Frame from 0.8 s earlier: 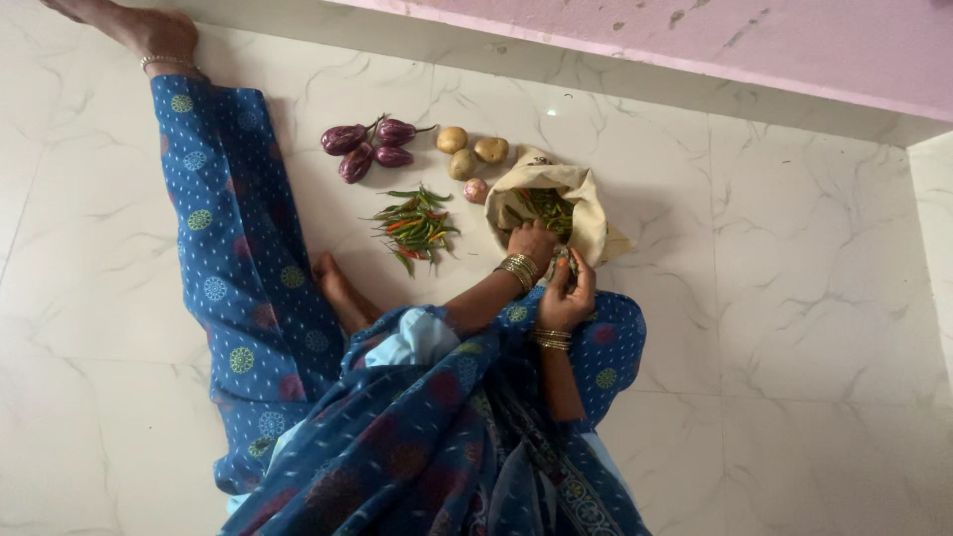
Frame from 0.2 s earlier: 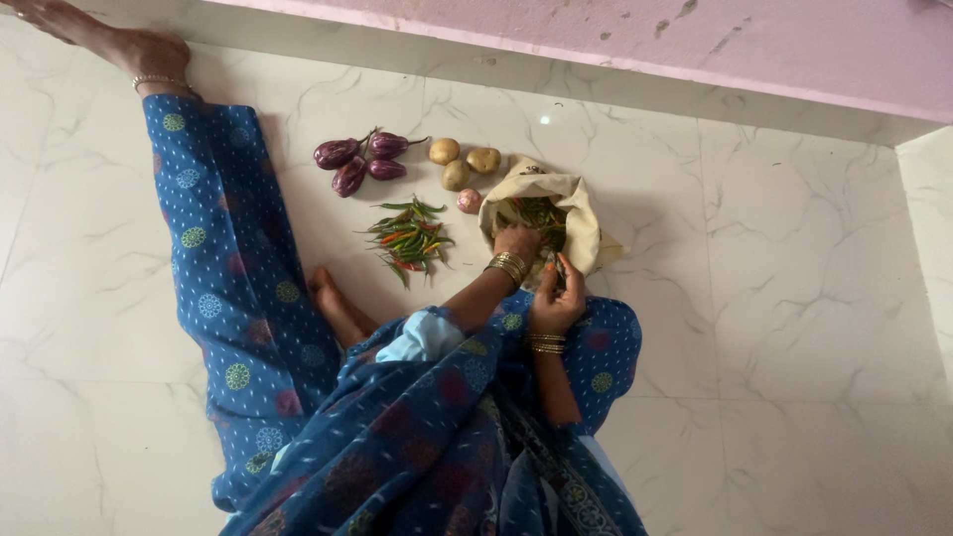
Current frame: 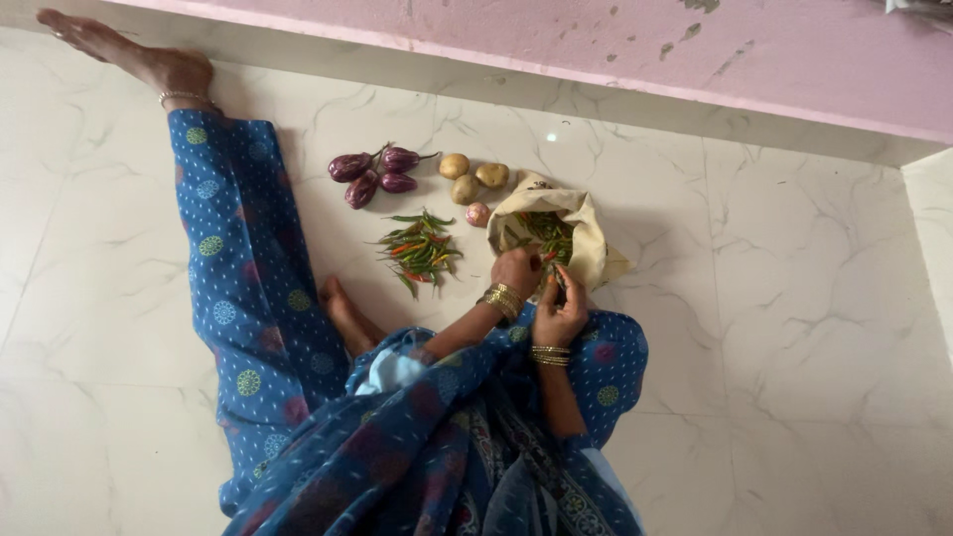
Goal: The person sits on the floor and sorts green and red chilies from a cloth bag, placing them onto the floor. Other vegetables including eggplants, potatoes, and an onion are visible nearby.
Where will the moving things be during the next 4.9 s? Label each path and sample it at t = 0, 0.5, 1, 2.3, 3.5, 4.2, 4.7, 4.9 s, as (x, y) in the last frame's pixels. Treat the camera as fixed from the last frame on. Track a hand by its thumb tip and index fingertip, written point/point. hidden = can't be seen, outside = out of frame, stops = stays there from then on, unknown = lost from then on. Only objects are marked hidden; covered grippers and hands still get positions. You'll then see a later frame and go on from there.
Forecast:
small bunch of green chilies: (557, 277) (557, 275) (556, 272) (523, 271) (525, 273) (533, 278) (530, 274) (523, 271)
left hand: (537, 265)/(534, 263) (537, 276)/(544, 252) (528, 262)/(522, 257) (519, 271)/(525, 260) (519, 273)/(525, 264) (525, 278)/(528, 267) (520, 276)/(521, 271) (517, 272)/(519, 264)
right hand: (553, 275)/(561, 263) (551, 272)/(560, 260) (552, 271)/(559, 259) (533, 278)/(532, 266) stops

